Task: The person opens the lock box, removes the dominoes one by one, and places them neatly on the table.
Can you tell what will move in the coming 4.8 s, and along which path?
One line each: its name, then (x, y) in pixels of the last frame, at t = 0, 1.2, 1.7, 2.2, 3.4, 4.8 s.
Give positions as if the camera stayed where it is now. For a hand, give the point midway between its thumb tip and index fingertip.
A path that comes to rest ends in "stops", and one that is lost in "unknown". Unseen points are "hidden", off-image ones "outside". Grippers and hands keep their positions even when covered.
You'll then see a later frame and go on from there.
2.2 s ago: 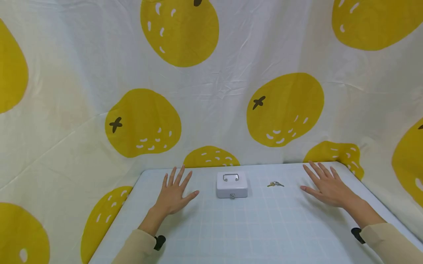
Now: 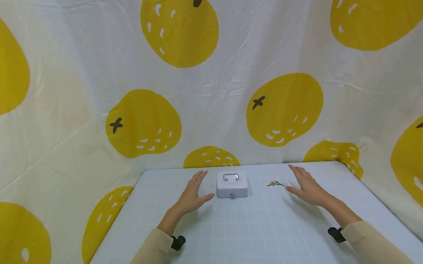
left hand: (210, 184) (215, 186) (216, 186) (219, 186) stops
right hand: (289, 178) (283, 182) (282, 183) (279, 183) (274, 186) (274, 186)

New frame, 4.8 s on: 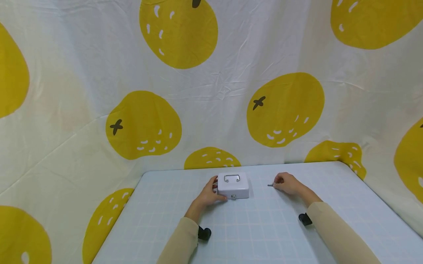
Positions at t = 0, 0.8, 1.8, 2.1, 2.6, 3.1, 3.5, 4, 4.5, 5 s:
bunch of small keys: (274, 184) (274, 184) (277, 183) (275, 184) (272, 185) (269, 186) (266, 190) (262, 191) (258, 191) (252, 193)
right hand: (276, 187) (277, 188) (278, 186) (277, 188) (273, 188) (269, 190) (266, 192) (260, 192) (256, 192) (251, 194)

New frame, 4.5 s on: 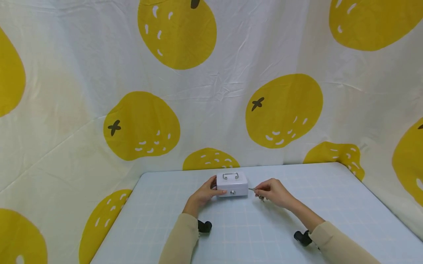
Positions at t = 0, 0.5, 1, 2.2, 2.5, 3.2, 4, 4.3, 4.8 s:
bunch of small keys: (256, 192) (251, 194) (244, 194) (237, 196) (235, 196) stops
right hand: (255, 194) (250, 195) (243, 197) (235, 199) stops

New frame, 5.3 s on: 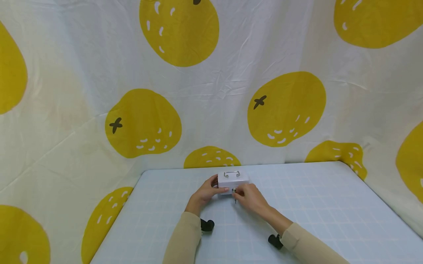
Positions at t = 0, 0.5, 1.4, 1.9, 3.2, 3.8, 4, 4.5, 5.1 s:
right hand: (234, 198) (234, 199) (234, 199) (233, 196) (240, 196) (249, 183) (248, 180) (243, 180) (242, 183)

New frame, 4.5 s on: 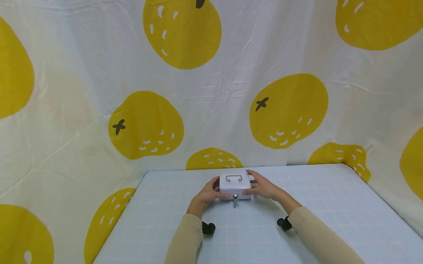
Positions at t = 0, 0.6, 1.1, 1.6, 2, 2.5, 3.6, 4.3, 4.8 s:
right hand: (245, 182) (244, 185) (243, 185) (243, 185) (243, 183) (243, 178) (243, 172) (243, 169) (246, 168)

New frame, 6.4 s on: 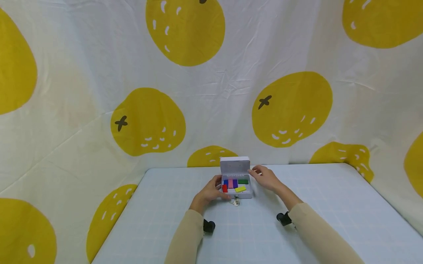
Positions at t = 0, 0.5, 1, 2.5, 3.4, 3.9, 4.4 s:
right hand: (251, 173) (246, 179) (238, 183) (225, 189) stops

